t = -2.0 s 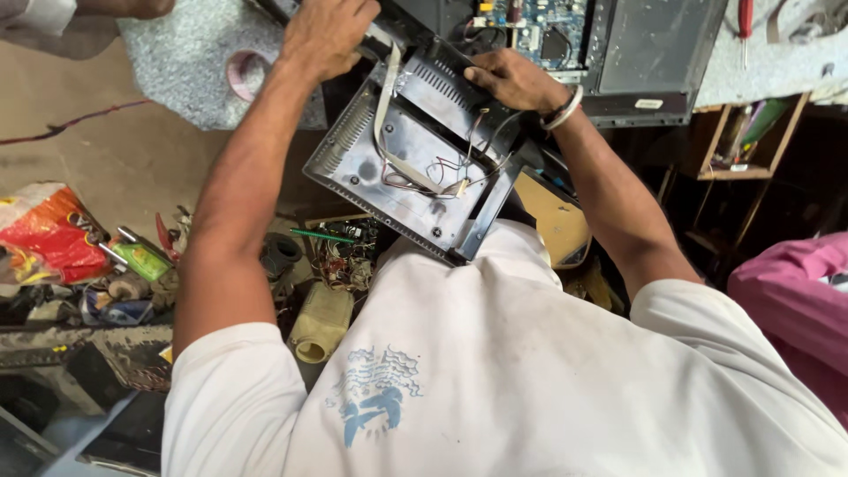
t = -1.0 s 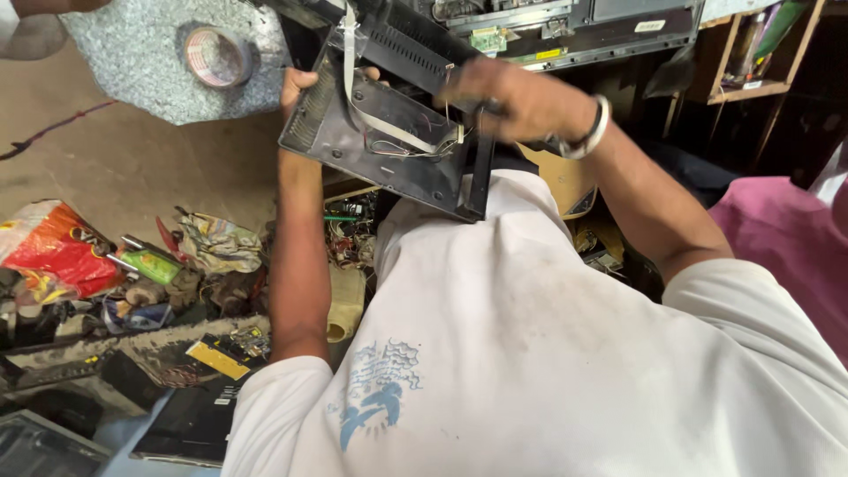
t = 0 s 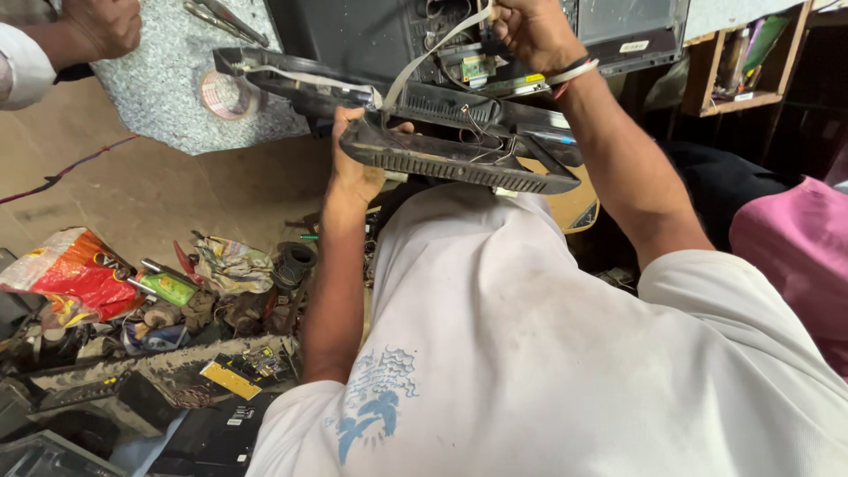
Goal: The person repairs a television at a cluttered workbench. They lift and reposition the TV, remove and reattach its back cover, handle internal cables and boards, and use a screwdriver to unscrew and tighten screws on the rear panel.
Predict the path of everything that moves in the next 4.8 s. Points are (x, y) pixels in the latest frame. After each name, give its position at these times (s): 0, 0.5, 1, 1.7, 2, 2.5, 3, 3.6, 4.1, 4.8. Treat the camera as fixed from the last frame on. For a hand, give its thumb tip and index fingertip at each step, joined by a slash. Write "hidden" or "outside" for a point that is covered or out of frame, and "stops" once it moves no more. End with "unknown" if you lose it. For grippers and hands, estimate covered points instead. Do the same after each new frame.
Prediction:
black plastic TV back cover: (448, 139) (468, 141) (487, 138) (510, 147) stops
white flat ribbon cable: (427, 56) (436, 85) (454, 87) (469, 78) (470, 67) (470, 63) (470, 58) (465, 52) (461, 48) (457, 30)
left hand: (354, 104)/(393, 104) (370, 118)/(401, 136) (385, 116)/(417, 137) (406, 129)/(434, 145) (410, 125)/(437, 140) stops
right hand: outside (489, 39)/(482, 19) (500, 59)/outside (507, 30)/(499, 20) (512, 23)/(501, 11) (504, 25)/(501, 21) (503, 22)/(494, 16) (510, 21)/(496, 14) (503, 23)/(494, 11) (517, 7)/(516, 4)

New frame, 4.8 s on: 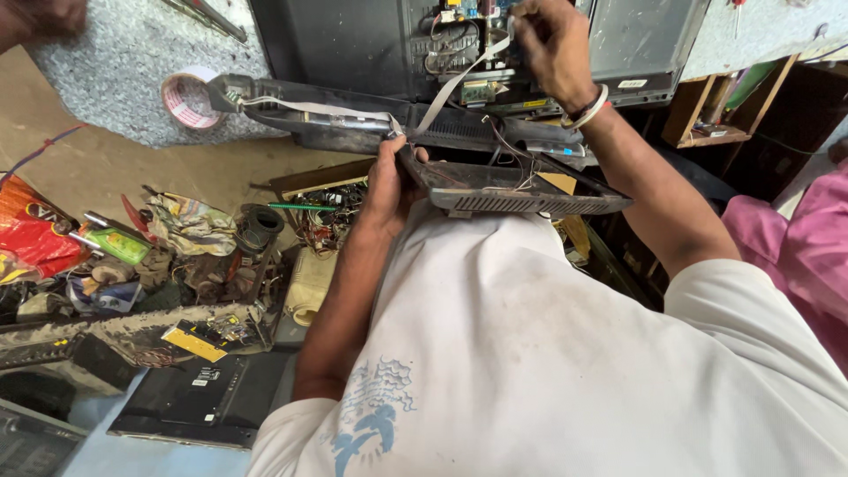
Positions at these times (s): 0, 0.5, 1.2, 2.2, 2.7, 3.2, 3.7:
black plastic TV back cover: (496, 170) (495, 170) (491, 166) (495, 161) (495, 160) (490, 153) (490, 134)
thin speaker wires with connector: (510, 150) (510, 150) (508, 136) (510, 121) (509, 122) (512, 115) hidden
left hand: (396, 137)/(422, 157) (397, 135)/(422, 156) (388, 134)/(414, 157) (393, 131)/(414, 149) (394, 132)/(414, 146) (384, 131)/(408, 148) (368, 118)/(407, 125)
right hand: (515, 26)/(514, 22) (492, 16)/(499, 21) (492, 108)/(488, 113) (492, 65)/(503, 67) (493, 64)/(510, 71) (483, 63)/(497, 55) (571, 158)/(568, 141)

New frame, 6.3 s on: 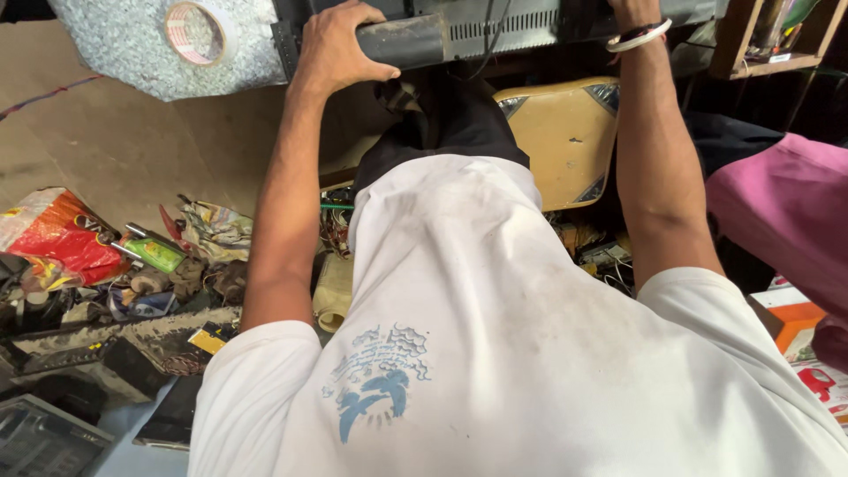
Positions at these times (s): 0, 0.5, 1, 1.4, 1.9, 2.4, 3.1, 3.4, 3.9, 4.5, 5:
black plastic TV back cover: (497, 20) (498, 25) (484, 24) (484, 31) (492, 35) (493, 37) (513, 42) (512, 40) (508, 24) (507, 10) outside
black power cord stub: (490, 40) (490, 40) (506, 36) (519, 33) (536, 29) (542, 27) (551, 37) (555, 39) (486, 81) (490, 76) (490, 76)
left hand: (395, 71)/(380, 19) (406, 76)/(385, 19) (404, 80)/(390, 34) (403, 86)/(390, 41) (402, 96)/(392, 52) (407, 100)/(392, 58) (429, 137)/(415, 92) (428, 136)/(412, 92) (411, 110)/(398, 60) (408, 99)/(396, 53) (404, 97)/(391, 46)

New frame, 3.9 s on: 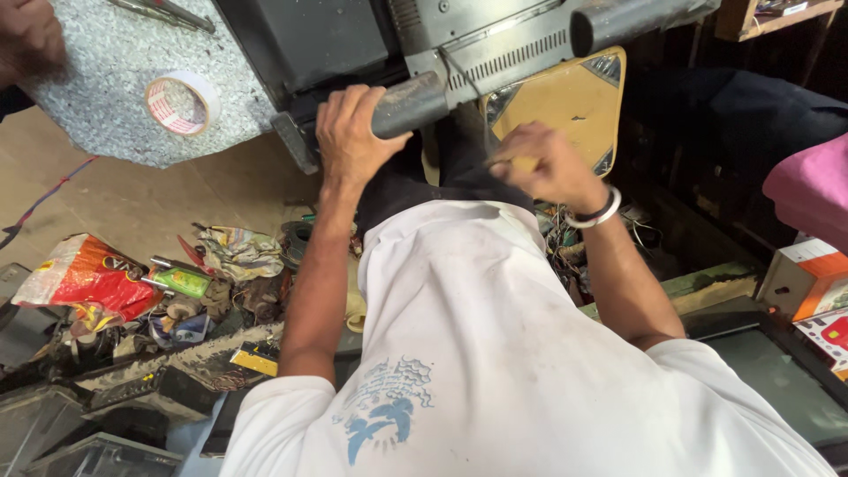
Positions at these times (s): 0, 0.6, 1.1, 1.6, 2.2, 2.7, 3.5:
black plastic TV back cover: (490, 34) (488, 15) (489, 2) (495, 1) (492, 6) (489, 1) outside
black power cord stub: (474, 103) (478, 96) (478, 96) (478, 96) (463, 47) (440, 49) (457, 84)
left hand: (404, 134)/(382, 91) (399, 122)/(380, 82) (394, 121)/(374, 77) (396, 120)/(375, 74) (396, 118)/(375, 74) (394, 111)/(373, 68) (393, 107)/(370, 65)
right hand: (504, 167)/(500, 161) (640, 40)/outside (629, 45)/outside (651, 36)/outside (476, 52)/(487, 51) (458, 63)/(462, 60) (647, 11)/outside

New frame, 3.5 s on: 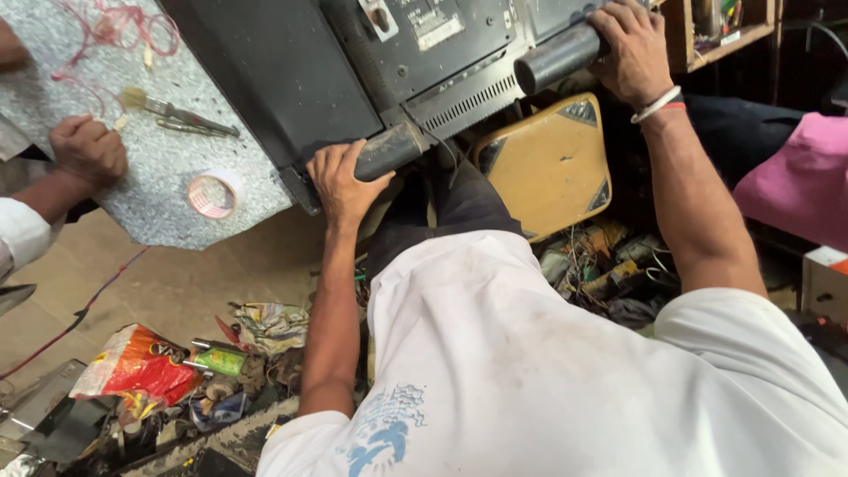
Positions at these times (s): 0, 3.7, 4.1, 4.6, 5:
black plastic TV back cover: (440, 53) (443, 31) (437, 22) (439, 22) (435, 32)
left hand: (389, 172)/(365, 141) outside (370, 23)/outside (369, 26)/outside (365, 24)/outside
right hand: (592, 62)/(594, 20) outside outside outside (617, 12)/(656, 7)

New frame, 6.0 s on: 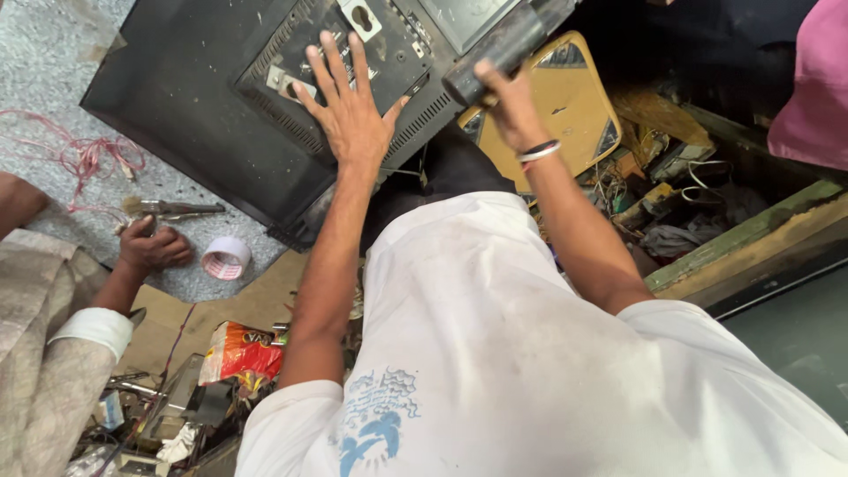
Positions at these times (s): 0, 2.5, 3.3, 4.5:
black plastic TV back cover: (355, 80) (350, 103) (375, 97) (363, 107)
left hand: (409, 94)/(347, 28) (354, 232)/(306, 203) (363, 211)/(330, 187) (281, 217)/(262, 214)

